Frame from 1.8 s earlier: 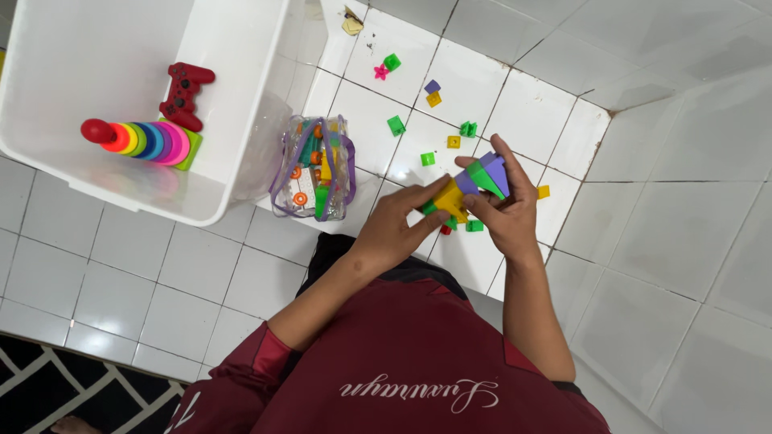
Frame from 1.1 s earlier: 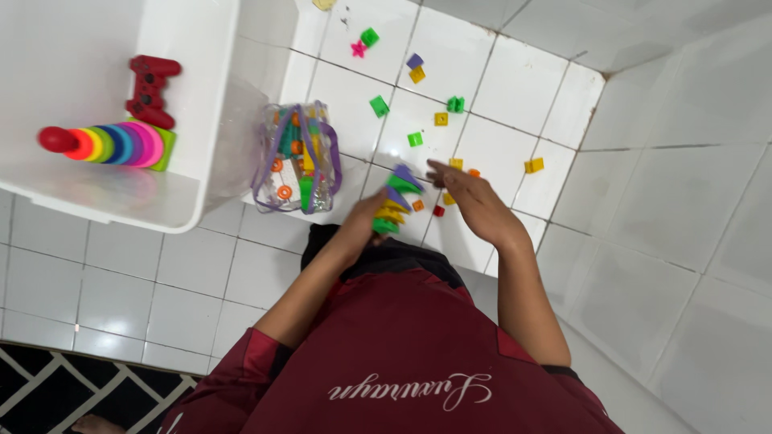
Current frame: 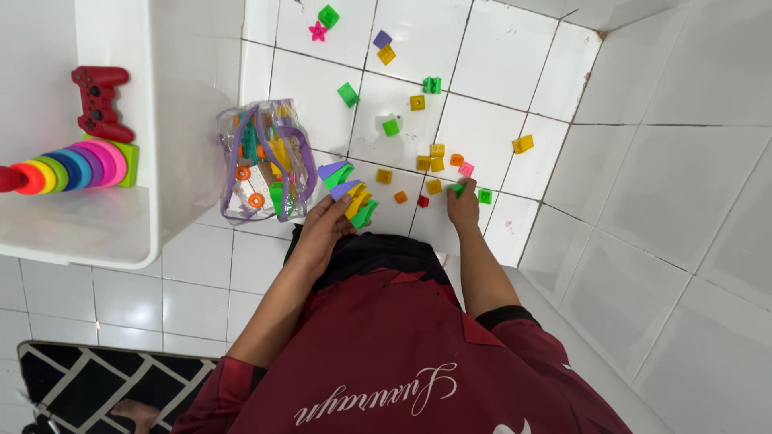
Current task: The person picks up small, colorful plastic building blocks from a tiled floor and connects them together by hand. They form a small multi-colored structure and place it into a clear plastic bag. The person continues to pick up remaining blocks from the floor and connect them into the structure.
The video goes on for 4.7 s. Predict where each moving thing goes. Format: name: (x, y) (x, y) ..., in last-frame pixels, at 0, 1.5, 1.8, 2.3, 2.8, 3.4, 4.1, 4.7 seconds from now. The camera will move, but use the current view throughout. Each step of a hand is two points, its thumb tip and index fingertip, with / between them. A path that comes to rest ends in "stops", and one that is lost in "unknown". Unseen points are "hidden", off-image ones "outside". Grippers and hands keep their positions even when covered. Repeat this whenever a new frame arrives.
purple, green and yellow block stack: (349, 194) (299, 226) (294, 230) (304, 222) (331, 228) (330, 247) (327, 238) (325, 202)
green building block: (457, 188) (381, 254) (356, 260) (355, 258) (367, 258) (359, 247) (355, 224) (351, 208)
left hand: (346, 196)/(358, 197) (311, 251)/(331, 226) (305, 260)/(325, 229) (313, 264)/(322, 230) (330, 279)/(330, 240) (334, 262)/(338, 223) (325, 254)/(336, 225) (340, 228)/(339, 205)
right hand: (447, 188)/(460, 180) (370, 266)/(378, 244) (345, 273)/(358, 247) (343, 271)/(360, 242) (357, 256)/(362, 228) (350, 293)/(361, 216) (357, 255)/(335, 219) (398, 225)/(381, 199)

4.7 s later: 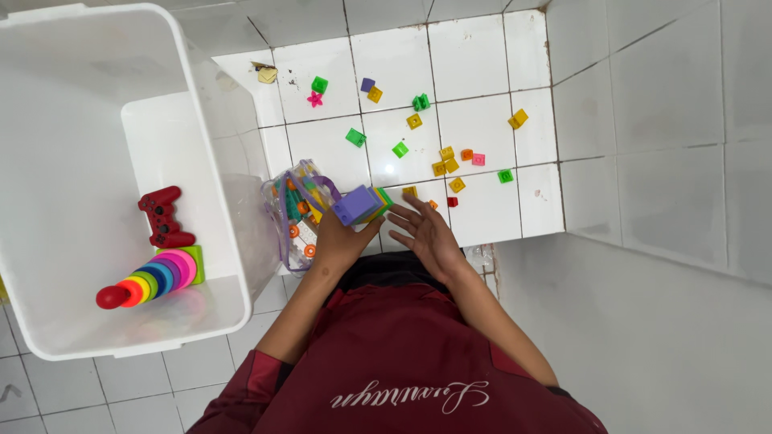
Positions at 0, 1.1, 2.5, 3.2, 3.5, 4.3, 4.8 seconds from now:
purple, green and yellow block stack: (362, 205) (321, 186) (326, 219) (352, 213) (358, 217) (347, 212) (349, 209)
green building block: (385, 198) (345, 170) (372, 217) hidden hidden hidden hidden
green building block: (356, 137) (367, 158) (392, 216) (393, 218) (395, 225) (394, 221) (386, 214)
left hand: (382, 219)/(373, 204) (354, 186)/(335, 177) (374, 241)/(369, 218) (384, 240)/(371, 213) (386, 241)/(369, 210) (386, 237)/(367, 208) (379, 236)/(362, 214)
right hand: (427, 202)/(405, 195) (379, 171)/(373, 169) (391, 234)/(397, 185) (400, 226)/(387, 190) (411, 231)/(386, 190) (402, 227)/(390, 194) (396, 217)/(383, 204)

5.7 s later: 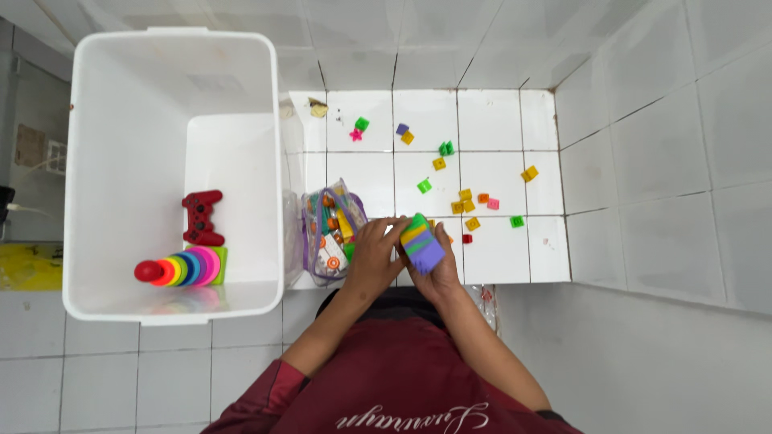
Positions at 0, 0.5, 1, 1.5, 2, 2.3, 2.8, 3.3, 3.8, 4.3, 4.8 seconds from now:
purple, green and yellow block stack: (420, 242) (433, 239) (439, 243) (433, 243) (414, 245) (409, 241) (410, 239) (409, 237) (373, 236) (334, 243) (328, 228)
left hand: (408, 256)/(408, 220) (430, 284)/(419, 227) (436, 291)/(430, 236) (427, 287)/(421, 241) (412, 269)/(404, 250) (397, 259)/(400, 257) (394, 251)/(396, 251) (394, 252)/(397, 254) (362, 254)/(369, 257) (331, 264)/(353, 262) (342, 247)/(353, 250)
right hand: (440, 224)/(416, 219) (447, 222)/(441, 208) (450, 221)/(448, 204) (440, 222)/(443, 204) (438, 228)/(442, 214) (440, 233)/(437, 218) (428, 241)/(433, 223) (415, 247)/(431, 220) (382, 239)/(406, 200) (331, 243)/(336, 211) (333, 228)/(331, 212)

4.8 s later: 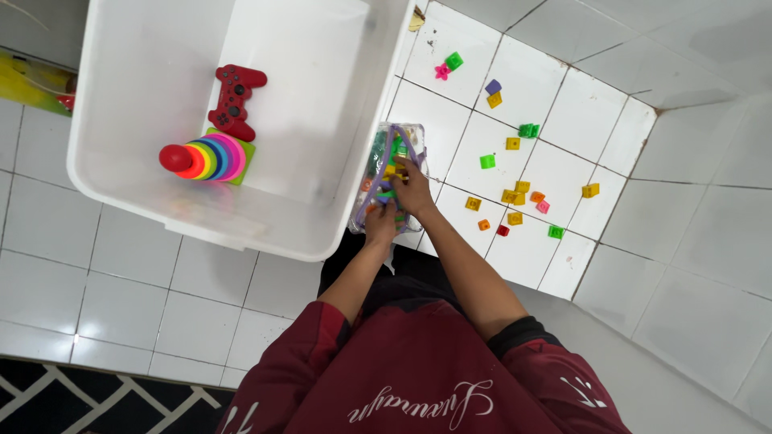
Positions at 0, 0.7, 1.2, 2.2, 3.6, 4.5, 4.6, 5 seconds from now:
green sloped block: (533, 131) (533, 131) (533, 131) (533, 131) (533, 131) (535, 145) (533, 149) (574, 204)
green sloped block: (523, 130) (523, 130) (523, 130) (523, 130) (523, 130) (529, 145) (526, 148) (564, 200)
left hand: (392, 201)/(400, 208) (396, 199)/(388, 186) (428, 233)/(418, 201) (496, 271)/(503, 240) (482, 218)/(486, 199) (499, 209)/(502, 195) (508, 215)/(510, 201) (531, 238)/(535, 220)
right hand: (393, 178)/(397, 158) (401, 194)/(415, 171) (472, 253)/(487, 236) (527, 286)/(559, 264) (542, 197)/(555, 174) (527, 158)/(544, 142) (527, 154)/(541, 142) (569, 206)/(570, 200)

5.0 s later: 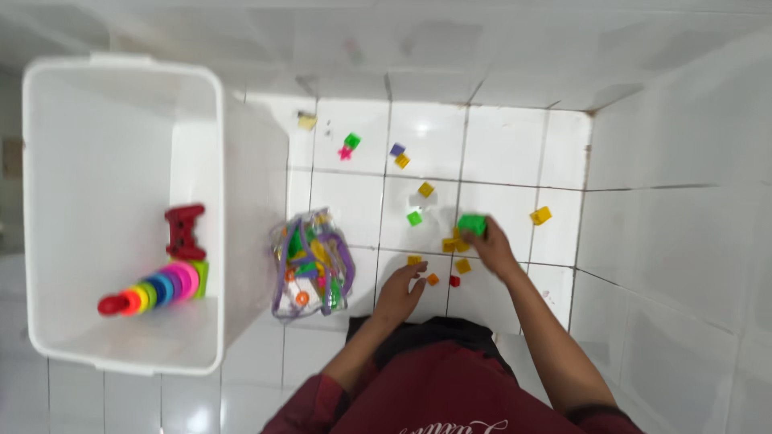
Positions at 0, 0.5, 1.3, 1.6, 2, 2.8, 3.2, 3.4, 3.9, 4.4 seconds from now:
green sloped block: (476, 224) (458, 311) (474, 300) (440, 303) (436, 305) (436, 316) (435, 319) (431, 328) (438, 319) (438, 302)
green sloped block: (466, 223) (443, 303) (437, 318) (418, 319) (420, 315) (423, 318) (422, 321) (418, 329) (424, 319) (430, 309)
left hand: (422, 276)/(423, 257) (443, 311)/(439, 285) (439, 339)/(431, 304) (431, 337)/(420, 300) (429, 331)/(422, 298) (432, 340)/(423, 308) (432, 343)/(417, 306) (429, 350)/(419, 326) (424, 336)/(412, 297) (428, 342)/(417, 301)
right hand: (462, 231)/(468, 222) (448, 328)/(446, 276) (468, 305)/(469, 283) (434, 313)/(435, 289) (431, 314)/(429, 291) (435, 320)/(426, 300) (434, 325)/(425, 304) (431, 336)/(421, 311) (435, 320)/(429, 297) (455, 291)/(440, 277)

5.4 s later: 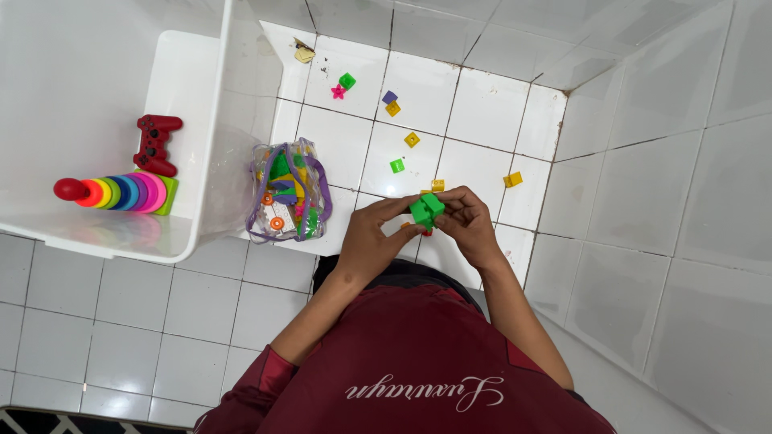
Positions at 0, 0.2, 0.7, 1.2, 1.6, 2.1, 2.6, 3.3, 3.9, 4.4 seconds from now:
green sloped block: (432, 204) (436, 210) (440, 212) (424, 207) (365, 221) (392, 237) (422, 232) (453, 231) (405, 240) (410, 274)
green sloped block: (420, 212) (426, 216) (428, 216) (421, 214) (358, 226) (385, 240) (388, 238) (374, 238) (385, 243) (400, 273)
left hand: (424, 229)/(422, 197) (428, 233)/(425, 199) (432, 232)/(429, 199) (420, 223)/(414, 194) (351, 209)/(373, 210) (382, 232)/(382, 231) (386, 235)/(385, 231) (375, 233)/(372, 226) (386, 243)/(382, 229) (398, 277)/(397, 260)
right hand: (435, 219)/(437, 200) (439, 224)/(444, 205) (441, 225)/(446, 207) (431, 219)/(432, 197) (470, 208)/(465, 203) (438, 237)/(432, 227) (422, 225)/(417, 223) (461, 217)/(448, 217) (410, 252)/(399, 223) (413, 275)/(406, 255)

